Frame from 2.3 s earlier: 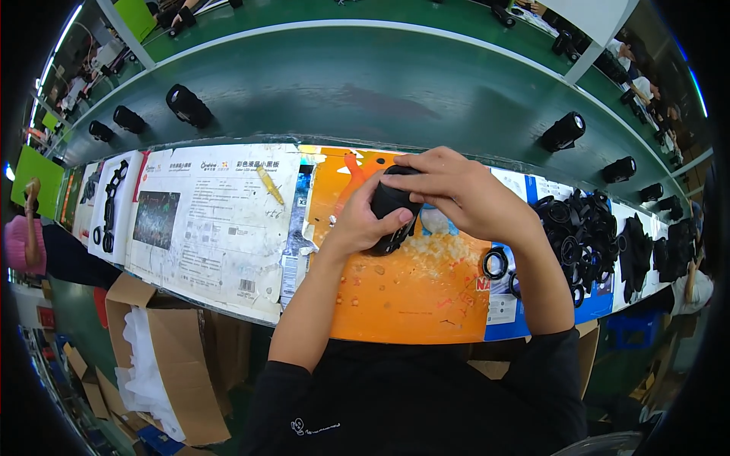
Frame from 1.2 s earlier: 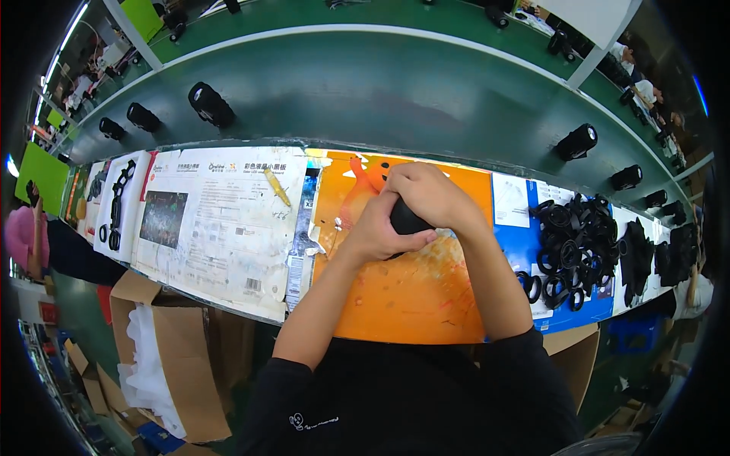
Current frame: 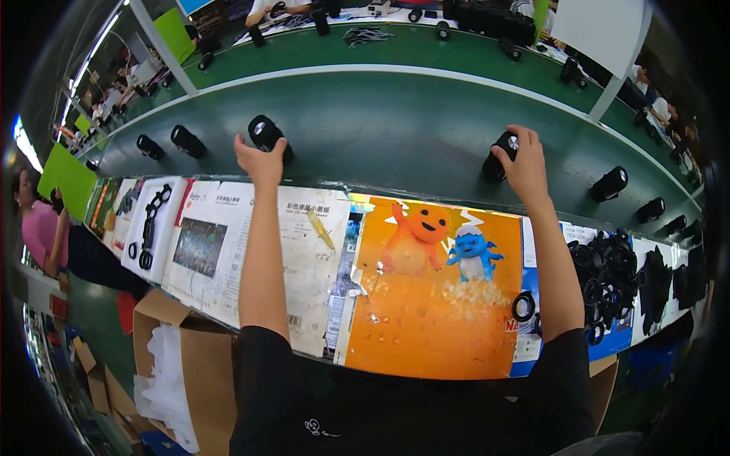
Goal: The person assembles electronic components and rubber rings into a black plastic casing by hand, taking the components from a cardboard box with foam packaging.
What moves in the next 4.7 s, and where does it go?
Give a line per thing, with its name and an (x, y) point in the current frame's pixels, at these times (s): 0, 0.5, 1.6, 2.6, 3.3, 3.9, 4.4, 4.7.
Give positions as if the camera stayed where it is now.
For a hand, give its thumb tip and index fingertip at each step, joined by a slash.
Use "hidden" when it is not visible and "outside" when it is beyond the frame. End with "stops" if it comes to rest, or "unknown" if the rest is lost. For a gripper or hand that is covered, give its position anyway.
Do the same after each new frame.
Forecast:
black cylindrical speaker casing: (500, 157) (572, 193) stops
black cylindrical speaker casing: (269, 138) (359, 180) (417, 256) (434, 259) (435, 261) (446, 272) stops
black rubber ring: (524, 307) (524, 307) (524, 307) hidden (493, 264) (455, 241) (453, 249) (453, 255)
left hand: (279, 138)/(237, 134) (353, 165)/(329, 161) (412, 264)/(412, 216) (427, 253)/(425, 226) (428, 246)/(436, 224) (459, 280)/(453, 241) (462, 282)/(456, 237) (462, 283)/(458, 237)
right hand: (498, 149)/(510, 127) (441, 261)/(454, 219) (418, 299)/(433, 246) (496, 287)/(490, 269) (490, 280)/(494, 263) (469, 241)/(464, 239) (473, 264)/(455, 247) (484, 265)/(445, 261)

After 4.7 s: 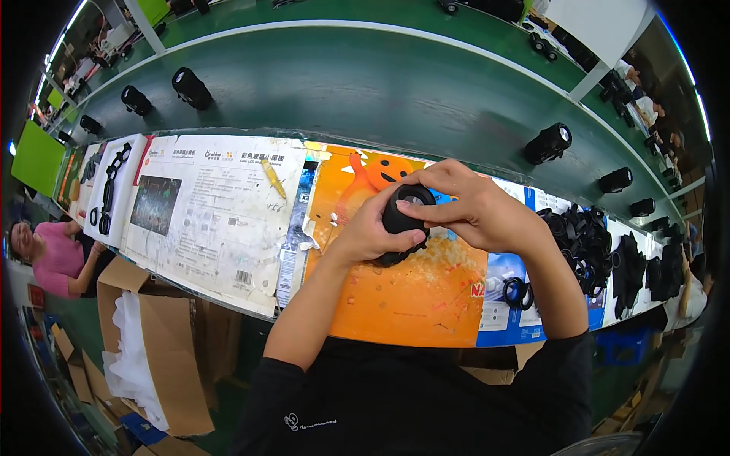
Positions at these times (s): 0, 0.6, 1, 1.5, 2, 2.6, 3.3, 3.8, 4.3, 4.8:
black cylindrical speaker casing: (403, 226) (410, 221) (424, 230) (387, 221) (357, 200) (437, 117) (554, 141) stops
black cylindrical speaker casing: (192, 89) (192, 89) (192, 89) (192, 89) (192, 89) (192, 89) (229, 79) (431, 146) (456, 207) (422, 205)
left hand: (423, 239)/(420, 190) (433, 241)/(424, 198) (440, 259)/(430, 215) (372, 202)/(390, 182) (301, 168)/(364, 158) (357, 161)/(345, 141) (245, 79)/(219, 70) (391, 133)/(369, 124) (375, 176)/(383, 153) (362, 196)/(376, 149)
right hand: (448, 219)/(403, 211) (406, 172)/(398, 172) (403, 192)/(402, 204) (416, 194)/(396, 201) (404, 203)/(370, 211) (446, 113)/(463, 94) (461, 159)/(465, 124) (392, 218)/(427, 159) (392, 238)/(394, 195) (387, 248)/(402, 192)

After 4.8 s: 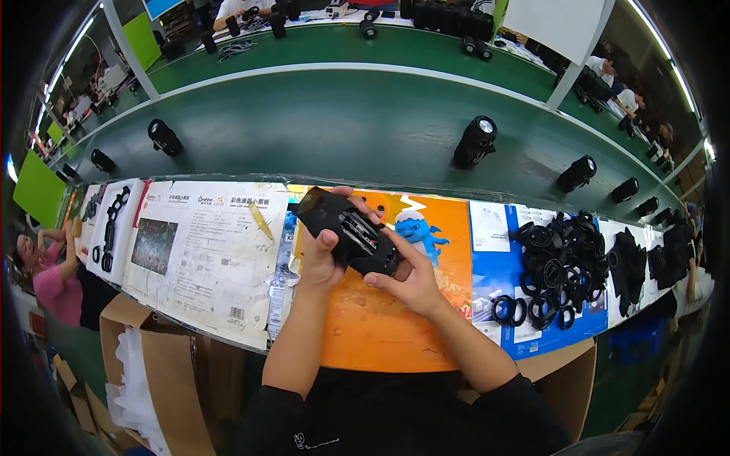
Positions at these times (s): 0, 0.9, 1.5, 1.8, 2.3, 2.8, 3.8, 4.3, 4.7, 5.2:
black cylindrical speaker casing: (348, 233) (368, 235) (413, 243) (403, 243) (379, 238) (374, 240) (361, 247) (363, 246) (360, 245) (386, 242)
black rubber ring: hidden hidden hidden (516, 229) (464, 229) (450, 220) (395, 217) (394, 223) (392, 223) hidden
left hand: (331, 232)/(346, 187) (347, 236)/(362, 201) (375, 228)/(371, 207) (376, 235)/(377, 207) (355, 211)/(376, 202) (379, 229)/(385, 207) (410, 253)/(399, 213) (410, 254)/(401, 212) (411, 253)/(403, 218) (420, 269)/(407, 235)
right hand: (366, 280)/(379, 225) (364, 280)/(381, 222) (513, 222)/(523, 211) (523, 218)/(533, 215) (477, 218)/(471, 209) (456, 223)/(457, 220) (414, 232)/(386, 213) (426, 234)/(386, 226) (418, 234)/(386, 224) (380, 215)/(382, 224)

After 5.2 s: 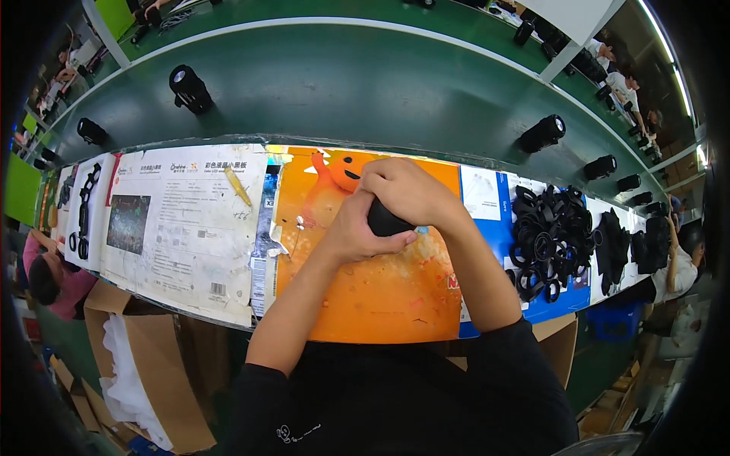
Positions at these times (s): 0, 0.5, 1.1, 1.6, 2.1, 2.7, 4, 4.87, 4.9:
black cylindrical speaker casing: (389, 218) (356, 225) (361, 159) (422, 110) (488, 114) stops
black cylindrical speaker casing: (190, 90) (190, 90) (190, 90) (190, 90) (225, 83) (442, 192) (351, 214) (362, 213) (361, 215)
left hand: (412, 239)/(397, 201) (338, 168)/(380, 180) (337, 154)/(349, 142) (308, 138)/(279, 121) (240, 78)/(209, 71) (378, 170)/(359, 155) (319, 209)/(331, 150) (348, 225)/(342, 164) (347, 228)/(343, 166)
right hand: (369, 180)/(369, 190) (397, 173)/(372, 173) (407, 141)/(404, 138) (429, 100)/(439, 77) (393, 221)/(392, 206) (382, 224)/(420, 183) (356, 264)/(368, 208) stops

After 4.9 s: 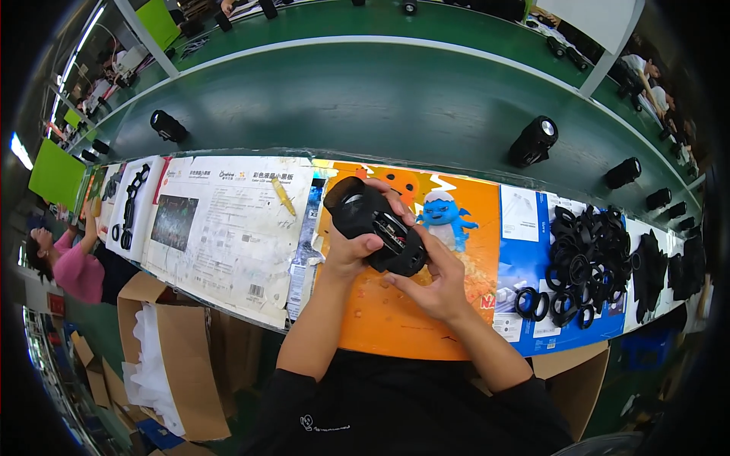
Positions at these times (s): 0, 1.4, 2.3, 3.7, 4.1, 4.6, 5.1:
black cylindrical speaker casing: (376, 227) (386, 223) (388, 218) (409, 228) (413, 227) (422, 236) (423, 239)
black rubber ring: hidden hidden (499, 200) (411, 208) (414, 211) hidden hidden
left hand: (381, 240)/(381, 181) (405, 232)/(398, 194) (372, 201)/(401, 184) (423, 240)/(419, 189) (426, 244)/(423, 188) (441, 255)/(430, 212) (441, 266)/(435, 212)
right hand: (387, 277)/(410, 223) (489, 213)/(493, 201) (500, 212)/(499, 201) (439, 228)/(404, 209) (450, 227)/(405, 226) (392, 200)/(397, 211) (403, 199)/(401, 209)

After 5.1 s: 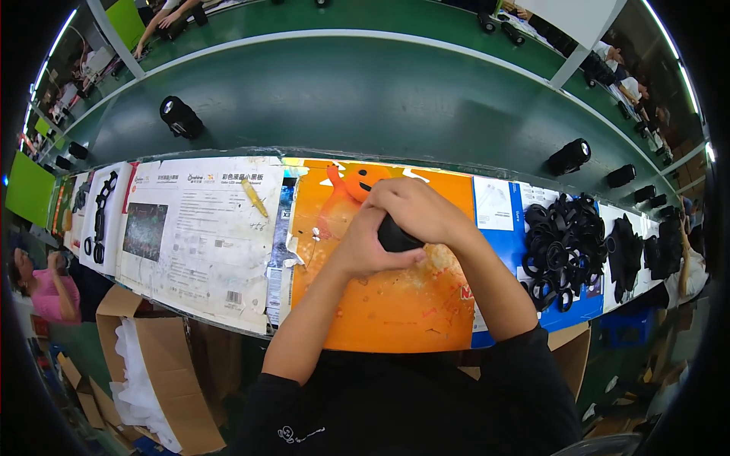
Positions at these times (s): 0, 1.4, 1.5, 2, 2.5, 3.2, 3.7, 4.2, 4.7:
black cylindrical speaker casing: (398, 234) (449, 122) stops
black cylindrical speaker casing: (180, 117) (190, 112) (197, 114) (287, 146) (377, 215) (351, 230) stops
left hand: (420, 260)/(410, 206) (213, 111)/(179, 115) (203, 109)/(168, 117) (285, 131)/(277, 132) (364, 212)/(374, 172) (333, 233)/(348, 181) (349, 216)/(342, 181) (325, 205)/(348, 180) (351, 245)/(362, 190)
right hand: (378, 195)/(376, 205) (446, 133)/(459, 101) (453, 154)/(460, 122) (394, 240)/(398, 202) (388, 254)/(395, 211) (363, 274)/(382, 217) (367, 275)/(386, 219) (367, 279)/(376, 227) (367, 283)/(378, 228)

